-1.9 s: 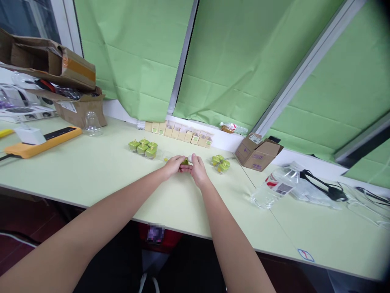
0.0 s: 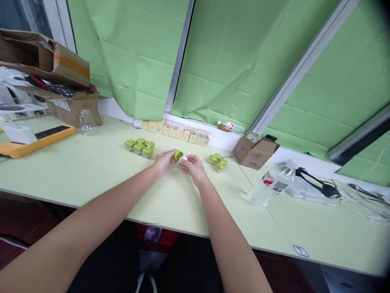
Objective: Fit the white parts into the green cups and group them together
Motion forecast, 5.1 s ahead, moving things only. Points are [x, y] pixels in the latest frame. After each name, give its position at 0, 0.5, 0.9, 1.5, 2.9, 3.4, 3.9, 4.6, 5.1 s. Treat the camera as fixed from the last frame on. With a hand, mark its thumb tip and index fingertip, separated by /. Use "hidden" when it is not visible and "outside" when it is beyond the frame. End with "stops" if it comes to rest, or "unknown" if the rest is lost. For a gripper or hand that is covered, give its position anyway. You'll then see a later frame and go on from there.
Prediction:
right hand: [181, 159]/[187, 158] [184, 156]/[189, 156] [183, 158]/[188, 155] [183, 156]/[187, 155] [178, 157]/[181, 155] [176, 160]/[178, 156] [175, 160]/[180, 157] [182, 155]/[184, 155] [184, 155]/[183, 155]

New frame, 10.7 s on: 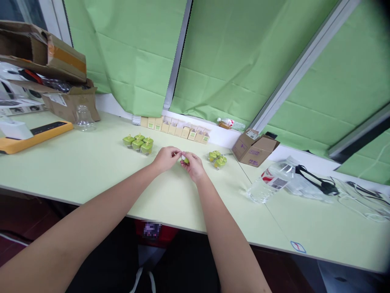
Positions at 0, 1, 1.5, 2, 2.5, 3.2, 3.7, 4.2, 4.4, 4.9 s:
green cup lid: [186, 161] [188, 161] [188, 158] [186, 159] [186, 155] [185, 154] [188, 153] [187, 154] [186, 154] [181, 158]
small clear cup: [161, 153] [161, 153] [161, 153] [161, 153] [161, 153] [161, 153] [166, 155] [170, 156] [175, 161] [180, 165]
left hand: [181, 154]/[183, 155] [179, 153]/[181, 150] [186, 158]/[188, 155] [186, 155]/[188, 155] [184, 153]/[183, 153] [184, 154]/[183, 152] [169, 148]/[170, 142] [175, 160]/[174, 153] [179, 169]/[180, 158] [181, 171]/[179, 164]
right hand: [182, 152]/[183, 154] [186, 151]/[188, 154] [183, 152]/[184, 155] [184, 151]/[183, 153] [184, 151]/[184, 151] [189, 151]/[188, 153] [193, 151]/[190, 154] [192, 151]/[190, 154] [192, 151]/[190, 153] [186, 153]/[182, 154]

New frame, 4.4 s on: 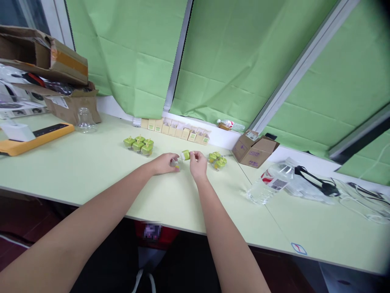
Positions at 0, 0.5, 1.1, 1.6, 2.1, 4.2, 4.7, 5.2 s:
green cup lid: [186, 155] [181, 159] [179, 163] [180, 163] [178, 162] [153, 145] stops
small clear cup: [175, 162] [180, 166] [179, 167] [181, 168] [180, 168] [153, 150] stops
left hand: [179, 170]/[180, 160] [181, 172]/[179, 166] [182, 171]/[182, 165] [184, 166]/[185, 162] [182, 166]/[183, 162] [178, 159]/[175, 154] [171, 154]/[166, 151] [175, 157]/[173, 153]
right hand: [192, 152]/[190, 155] [186, 155]/[183, 156] [182, 160]/[179, 162] [181, 160]/[182, 162] [180, 159]/[180, 161] [215, 158]/[222, 155] [221, 163]/[224, 163] [222, 163]/[222, 163]

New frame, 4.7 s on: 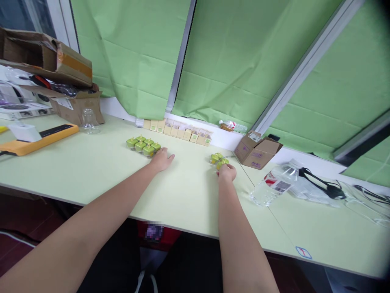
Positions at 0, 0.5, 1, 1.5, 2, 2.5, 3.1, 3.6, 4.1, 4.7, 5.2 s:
green cup lid: [220, 166] [220, 165] [185, 160] [191, 157] [185, 160] [183, 160] [185, 160] [183, 161] [183, 155] [185, 162] [185, 162]
small clear cup: [219, 171] [219, 170] [182, 163] [178, 161] hidden hidden hidden hidden hidden hidden hidden
left hand: [173, 155]/[169, 151] [177, 158]/[175, 154] [188, 168]/[189, 158] [180, 160]/[184, 149] [187, 165]/[192, 155] [188, 166]/[192, 157] [187, 167]/[192, 158] [187, 168]/[189, 157] [187, 163]/[187, 154] [186, 168]/[191, 158] [187, 168]/[192, 159]
right hand: [223, 164]/[226, 164] [224, 164]/[224, 164] [190, 156]/[190, 157] [188, 156]/[191, 156] [187, 157]/[185, 159] [186, 160]/[185, 161] [188, 162]/[186, 163] unknown

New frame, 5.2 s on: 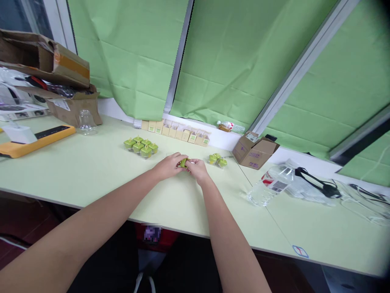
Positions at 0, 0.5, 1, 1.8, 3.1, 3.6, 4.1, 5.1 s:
left hand: [185, 169]/[190, 159] [184, 168]/[189, 158] [184, 167]/[190, 157] [184, 166]/[190, 157] [184, 167]/[182, 160] unknown
right hand: [185, 164]/[185, 164] [184, 163]/[185, 162] [184, 163]/[185, 162] [185, 162]/[185, 162] [192, 163]/[192, 164] [195, 164]/[194, 164] [190, 164]/[190, 164] [190, 162]/[190, 162]

